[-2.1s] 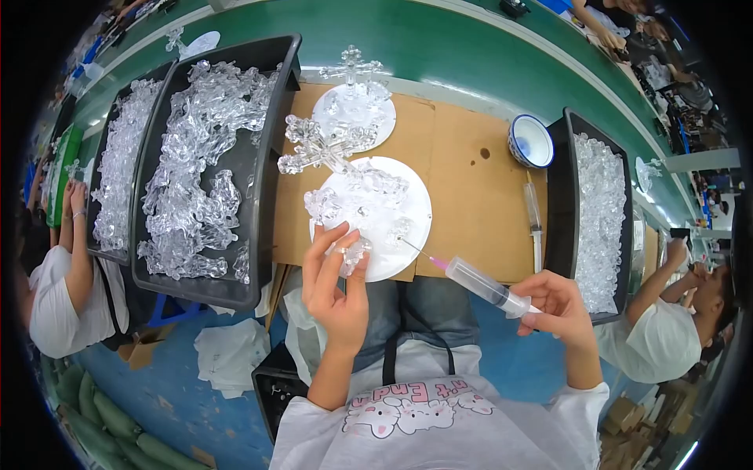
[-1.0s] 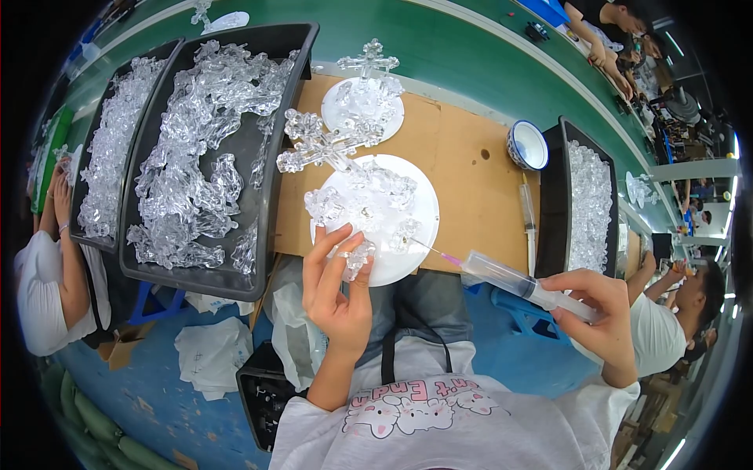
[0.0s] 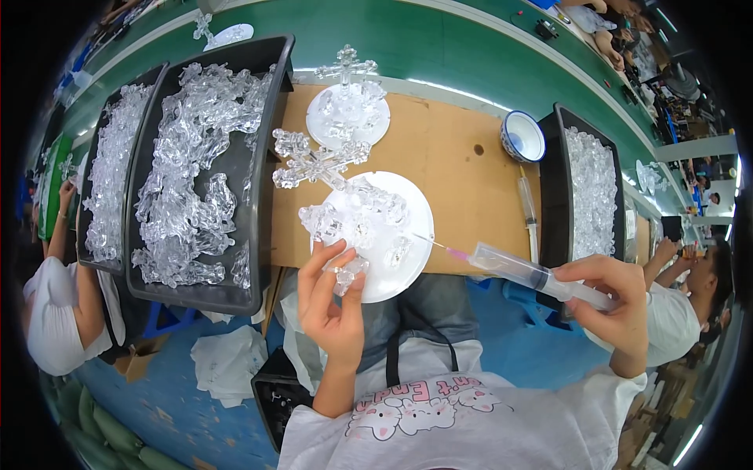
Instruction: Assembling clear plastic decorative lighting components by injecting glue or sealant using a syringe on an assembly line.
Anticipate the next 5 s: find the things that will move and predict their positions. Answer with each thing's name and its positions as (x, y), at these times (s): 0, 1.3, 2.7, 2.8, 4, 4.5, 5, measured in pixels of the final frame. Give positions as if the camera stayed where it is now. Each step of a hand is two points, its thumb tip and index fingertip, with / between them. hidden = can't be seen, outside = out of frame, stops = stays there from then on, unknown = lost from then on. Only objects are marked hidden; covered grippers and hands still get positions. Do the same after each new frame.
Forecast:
large syringe with pink needle hub: (529, 274) (533, 252) (543, 289) (542, 290) (544, 292) (591, 222) (616, 242)
clear cross ornament on white base: (362, 223) (363, 244) (352, 295) (351, 295) (357, 295) (473, 161) (461, 26)
left hand: (361, 273)/(352, 254) (358, 303)/(353, 279) (357, 331)/(343, 329) (355, 332)/(342, 330) (354, 341)/(346, 334) (421, 213)/(421, 195) (432, 55)/(430, 45)
right hand: (577, 304)/(563, 277) (598, 273)/(578, 263) (605, 308)/(594, 302) (606, 309)/(595, 302) (607, 310)/(605, 310) (615, 262)/(620, 247) (625, 276)/(633, 268)

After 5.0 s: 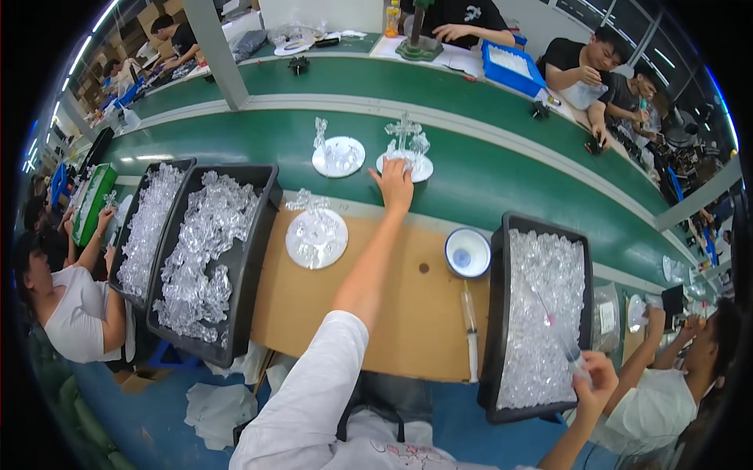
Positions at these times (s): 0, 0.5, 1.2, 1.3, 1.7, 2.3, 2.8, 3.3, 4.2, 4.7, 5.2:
large syringe with pink needle hub: (567, 344) (570, 343) (566, 365) (563, 370) (534, 378) (483, 334) (460, 386) (453, 397) (453, 409) stops
clear cross ornament on white base: (405, 156) (435, 162) stops
clear cross ornament on white base: (315, 231) (315, 231) (315, 231) (315, 231) (315, 231) (326, 255) (275, 341) (277, 353) (281, 367) stops
clear cross ornament on white base: (337, 154) (337, 154) (415, 263) (409, 278) stops
left hand: (409, 172)/(407, 162) (354, 121)/(336, 107) (407, 233)/(418, 221) (409, 253)/(419, 241) (304, 206)/(294, 190) (306, 222)/(306, 216) (235, 293)/(239, 273) (230, 307)/(235, 282) (247, 334)/(249, 315) (253, 334)/(254, 317) (253, 337)/(254, 322)
right hand: (576, 378)/(585, 369) (574, 371)/(585, 361) (569, 396)/(580, 387) (565, 400)/(576, 391) (544, 408)/(555, 397) (513, 367)/(516, 343) (530, 405)/(517, 405) (523, 419)/(509, 425) (519, 434)/(514, 434) stops

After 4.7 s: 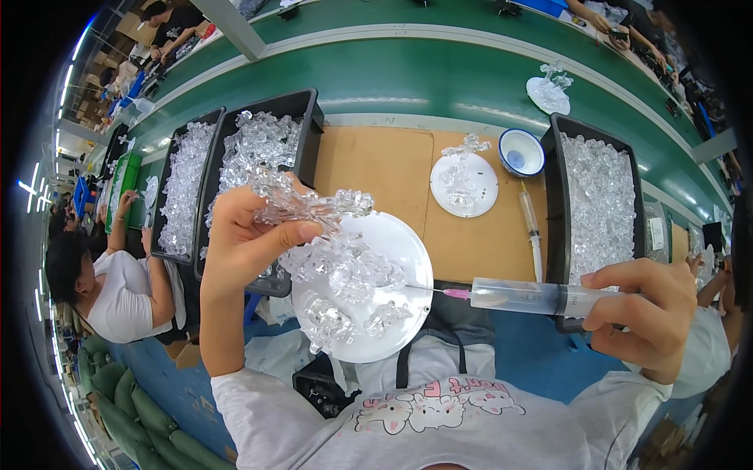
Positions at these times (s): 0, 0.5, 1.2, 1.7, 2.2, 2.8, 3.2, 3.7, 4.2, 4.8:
large syringe with pink needle hub: (538, 297) (535, 296) (528, 288) (519, 284) (522, 286) (526, 289) (536, 289) (538, 282) (544, 275) (560, 287)
clear cross ornament on white base: (351, 274) (350, 273) (342, 234) (341, 238) (344, 238) (344, 239) (348, 235) (348, 236) (348, 230) (373, 212)
left hand: (313, 234)/(312, 214) (313, 237)/(314, 219) (294, 182)/(296, 170) (297, 189)/(298, 176) (300, 193)/(301, 176) (293, 195)/(297, 178) (293, 195)/(296, 170) (296, 192)/(300, 169) (298, 190)/(301, 171) (356, 197)/(350, 193)
right hand: (605, 322)/(605, 322) (602, 319)/(603, 318) (594, 308)/(592, 308) (589, 305)/(585, 303) unknown

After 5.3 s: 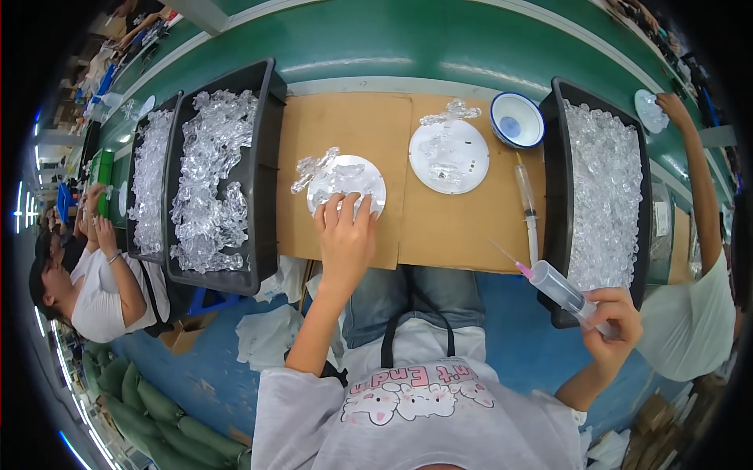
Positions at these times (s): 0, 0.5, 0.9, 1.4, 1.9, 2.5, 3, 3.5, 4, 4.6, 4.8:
large syringe with pink needle hub: (566, 295) (559, 292) (561, 290) (553, 282) (491, 264) (503, 252) (536, 235) (497, 188) (484, 197) hidden hidden
clear cross ornament on white base: (344, 188) (345, 186) (353, 189) (353, 189) (366, 75) (433, 53) stops
clear cross ornament on white base: (449, 150) (449, 150) (449, 150) (449, 150) (449, 150) (449, 150) (457, 182) (337, 170) (337, 170) (344, 168) (347, 168)
clear plastic figurine: hidden hidden hidden hidden hidden hidden hidden hidden (202, 123) (405, 132) (398, 132)
left hand: (370, 216)/(370, 199) (369, 217)/(367, 199) (345, 179)/(345, 153) (327, 175)/(323, 153) (342, 44)/(338, 33) (449, 96)/(451, 71) (474, 157)/(481, 142) (275, 127)/(272, 101) (226, 142)/(216, 128) (351, 206)/(341, 186) (352, 208)/(345, 185)
right hand: (585, 325)/(593, 319) (585, 322)/(590, 313) (583, 320)/(589, 310) (569, 315)/(577, 302) (501, 299)/(514, 281) (501, 286)/(516, 272) (525, 281)/(538, 268) (494, 214)/(504, 201) (481, 247)/(495, 216) (399, 130)/(402, 131) (392, 130)/(399, 132)

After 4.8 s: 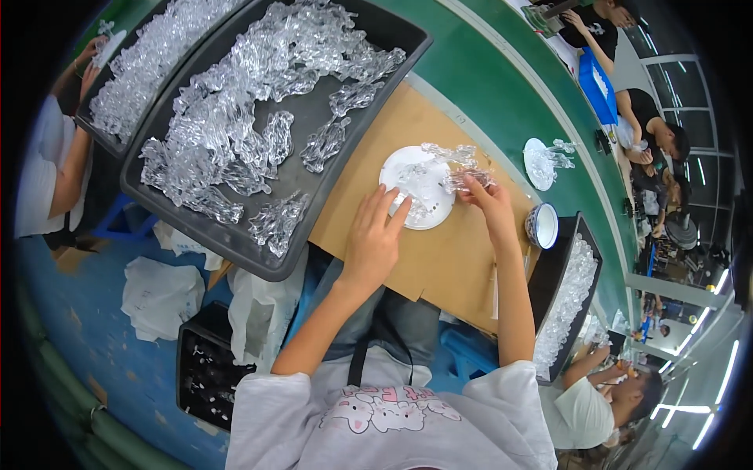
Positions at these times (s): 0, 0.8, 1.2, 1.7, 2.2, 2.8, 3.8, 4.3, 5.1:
large syringe with pink needle hub: hidden hidden hidden (496, 271) (496, 271) (496, 271) (496, 271) (505, 269) (568, 341)
clear cross ornament on white base: (419, 184) (420, 185) (423, 182) (421, 183) (421, 183) (421, 183) (424, 188) (462, 197) (512, 241)
small clear plastic piece: hidden hidden hidden hidden (536, 286) (440, 212) (436, 208) (473, 223) (512, 273)
left hand: (395, 222)/(408, 199) (397, 228)/(411, 202) (399, 226)/(413, 200) (385, 239)/(403, 219) (435, 275)/(449, 258) (404, 206)/(397, 176) (429, 157)/(426, 147) (466, 144)/(458, 133) (523, 152)/(516, 137)
right hand: (470, 178)/(464, 179) (455, 185)/(458, 176) (454, 188)/(465, 174) (551, 286)/(558, 281) (536, 294)/(539, 274) (440, 217)/(445, 208) (466, 249)/(485, 236) (495, 295)/(510, 277) (576, 371)/(581, 367)

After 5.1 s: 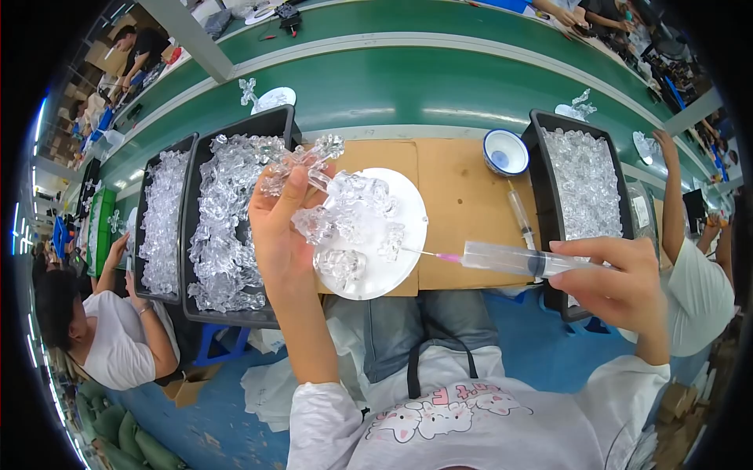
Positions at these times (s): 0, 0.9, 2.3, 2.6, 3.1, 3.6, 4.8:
large syringe with pink needle hub: (521, 261) (533, 251) (529, 247) (530, 247) (532, 242) (580, 235) (490, 243)
clear cross ornament on white base: (359, 221) (352, 231) (359, 245) (366, 241) (369, 238) (413, 108) (444, 91)
small clear plastic piece: (392, 240) (387, 252) (393, 275) (397, 273) (399, 270) hidden hidden
left hand: (298, 173)/(300, 163) (292, 181)/(295, 171) (303, 204)/(300, 192) (305, 203)/(304, 191) (312, 199)/(309, 187) (406, 81)/(402, 77) (318, 172)/(312, 160)
right hand: (576, 287)/(563, 282) (597, 280)/(580, 276) (590, 282)/(582, 269) (589, 280)/(587, 273) (590, 272)/(588, 266) (600, 277)/(604, 268) (502, 264)/(507, 249)

